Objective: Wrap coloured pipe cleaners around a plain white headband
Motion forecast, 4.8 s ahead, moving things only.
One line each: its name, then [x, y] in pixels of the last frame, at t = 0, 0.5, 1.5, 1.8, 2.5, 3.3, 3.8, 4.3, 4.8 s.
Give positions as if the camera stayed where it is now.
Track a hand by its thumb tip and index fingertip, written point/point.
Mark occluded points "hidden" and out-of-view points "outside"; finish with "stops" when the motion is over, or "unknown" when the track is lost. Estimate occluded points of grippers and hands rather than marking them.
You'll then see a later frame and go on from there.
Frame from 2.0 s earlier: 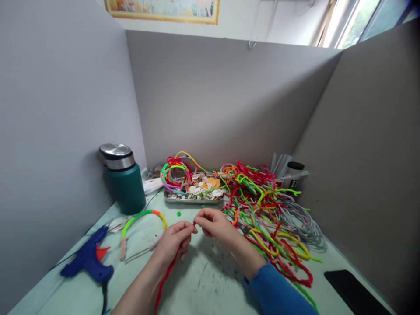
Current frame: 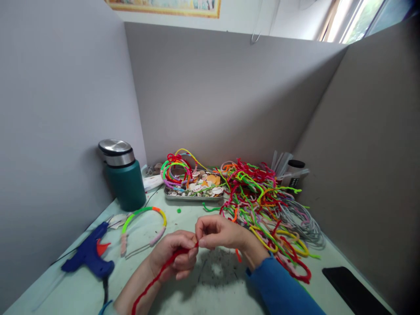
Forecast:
red pipe cleaner: [170, 260] [171, 257] [179, 255] [184, 253] [197, 223] [205, 213] [203, 215] [215, 210] [219, 225]
left hand: [193, 244]/[192, 252] [196, 232]/[194, 241] [199, 223]/[205, 229] [200, 223]/[207, 228] [201, 224]/[202, 231] [202, 225]/[203, 234] [202, 225]/[205, 234] [209, 233]/[210, 243] [217, 257]/[209, 270]
right hand: [200, 245]/[200, 241] [196, 227]/[202, 228] [199, 209]/[203, 217] [206, 204]/[210, 210] [196, 214]/[200, 222] [208, 200]/[209, 207] [203, 205]/[206, 216] [217, 193]/[220, 205] [251, 205]/[254, 213]

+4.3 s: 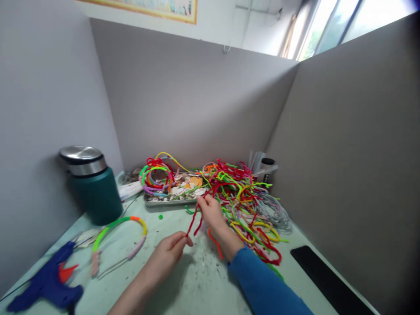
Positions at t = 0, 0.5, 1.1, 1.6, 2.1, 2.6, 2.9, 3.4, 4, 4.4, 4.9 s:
red pipe cleaner: [196, 212] [201, 227] [200, 230] [200, 229] [200, 227] [200, 227] [202, 230] [203, 243] [194, 248] stops
plain white headband: hidden hidden hidden hidden [274, 195] [284, 179] [281, 176] [273, 182] [168, 180] [175, 178] [181, 174]
left hand: [190, 235]/[192, 246] [199, 257]/[191, 272] [198, 261]/[192, 273] [197, 261]/[194, 273] [197, 261]/[194, 273] [195, 260]/[195, 270] [196, 262]/[196, 269] [195, 251]/[193, 258] [181, 232]/[189, 235] [178, 232]/[181, 223] [177, 236]/[183, 227]
right hand: [198, 195]/[201, 207] [230, 203]/[232, 210] [289, 223]/[293, 222] [292, 212]/[289, 211] [281, 204]/[284, 203] [288, 196]/[284, 194] [284, 197]/[282, 194] [276, 185]/[274, 185] [191, 203]/[187, 208] [192, 203]/[191, 208] [196, 206]/[197, 205]

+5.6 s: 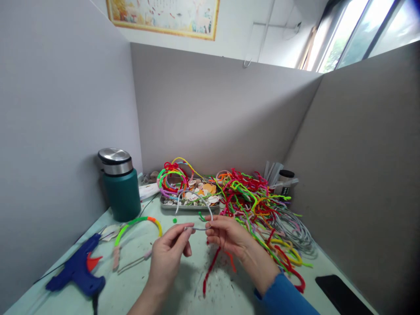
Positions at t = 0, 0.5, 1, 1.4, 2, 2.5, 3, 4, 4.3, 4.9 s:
red pipe cleaner: [217, 255] [217, 255] [217, 255] [217, 255] [217, 255] [230, 248] [229, 214] [217, 265] [223, 272] [233, 276]
plain white headband: [194, 192] [193, 193] [189, 209] [190, 212] [183, 216] [201, 229] [197, 229] [192, 251] stops
left hand: [191, 229]/[194, 226] [193, 230]/[196, 232] [186, 228]/[191, 229] [176, 221]/[182, 221] [182, 227]/[189, 233] [201, 239]/[203, 241] [193, 229]/[196, 224] [193, 228]/[194, 225] [193, 228]/[195, 231] [194, 229]/[192, 237]
right hand: [210, 224]/[207, 218] [207, 227]/[205, 222] [200, 225]/[198, 227] [197, 241]/[192, 244] [229, 219]/[230, 223] [234, 221]/[231, 212] [227, 217]/[217, 212] [200, 238]/[199, 241] [198, 236]/[199, 243] [198, 235]/[201, 245]

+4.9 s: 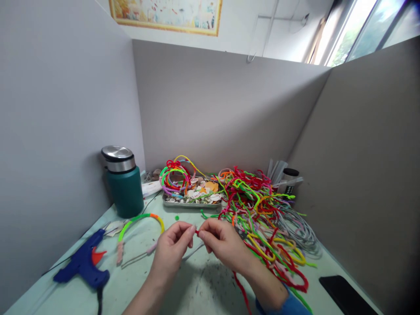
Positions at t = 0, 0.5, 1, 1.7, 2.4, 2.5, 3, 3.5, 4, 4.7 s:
plain white headband: [195, 250] [195, 246] [196, 247] [196, 249] [198, 219] [198, 219] [196, 237] [191, 245] [197, 254] [198, 257]
left hand: [196, 227]/[194, 235] [195, 225]/[195, 232] [197, 227]/[198, 222] [197, 228]/[198, 224] [196, 229]/[197, 225] [198, 229]/[199, 225] [197, 228]/[199, 228] [195, 227]/[196, 234] [198, 228]/[194, 234] [198, 226]/[197, 231]
right hand: [200, 232]/[202, 242] [202, 231]/[203, 240] [204, 227]/[204, 235] [205, 226]/[201, 228] [202, 231]/[200, 240] [203, 229]/[201, 237] [202, 229]/[201, 237] [200, 234]/[198, 242] [200, 233]/[201, 244] [201, 231]/[200, 239]

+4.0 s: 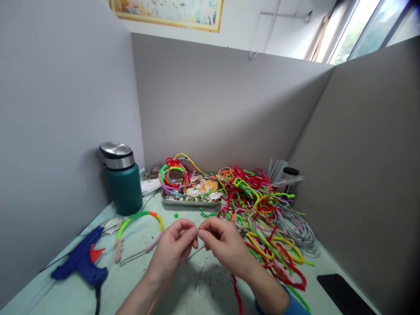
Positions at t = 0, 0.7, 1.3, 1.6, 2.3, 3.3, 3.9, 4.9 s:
red pipe cleaner: [234, 277] [230, 274] [229, 276] [230, 279] [222, 265] [184, 270] [177, 269] [154, 258]
plain white headband: [196, 252] [198, 255] [198, 255] [197, 254] [200, 254] [200, 247] [203, 237] [198, 250]
left hand: [197, 225]/[194, 232] [197, 224]/[196, 229] [199, 226]/[196, 230] [200, 227]/[197, 231] [196, 224]/[196, 228] [200, 228]/[198, 235] [203, 233]/[202, 233] [198, 228]/[195, 231]
right hand: [200, 231]/[200, 242] [200, 229]/[200, 237] [200, 231]/[200, 238] [201, 231]/[199, 239] [206, 225]/[202, 231] stops

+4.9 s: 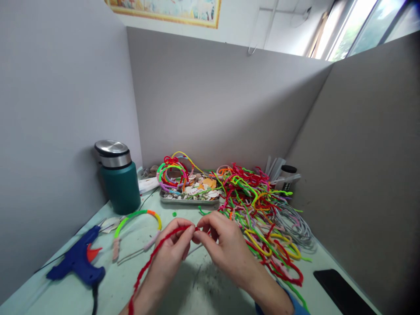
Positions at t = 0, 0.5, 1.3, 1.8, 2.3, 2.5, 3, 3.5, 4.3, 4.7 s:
red pipe cleaner: [151, 257] [150, 253] [156, 229] [156, 239] [162, 239] [174, 233] [212, 258] [217, 273] [196, 236] [211, 237]
plain white headband: [196, 249] [192, 243] [196, 227] [183, 250] [185, 257] [185, 256] [193, 248] [187, 257] [191, 248] [216, 244]
left hand: [196, 226]/[193, 230] [195, 223]/[199, 245] [196, 233]/[200, 220] [194, 237]/[200, 225] [196, 243]/[204, 232] [196, 245]/[205, 233] [189, 232]/[193, 223] [187, 225]/[186, 218] [189, 228]/[192, 221] [204, 250]/[215, 245]
right hand: [199, 233]/[199, 233] [203, 228]/[201, 235] [203, 220]/[203, 226] [199, 226]/[199, 230] [200, 236]/[186, 225] [205, 225]/[195, 223] [202, 233]/[200, 243] [199, 238]/[197, 248] [203, 243]/[195, 245] [212, 227]/[209, 229]

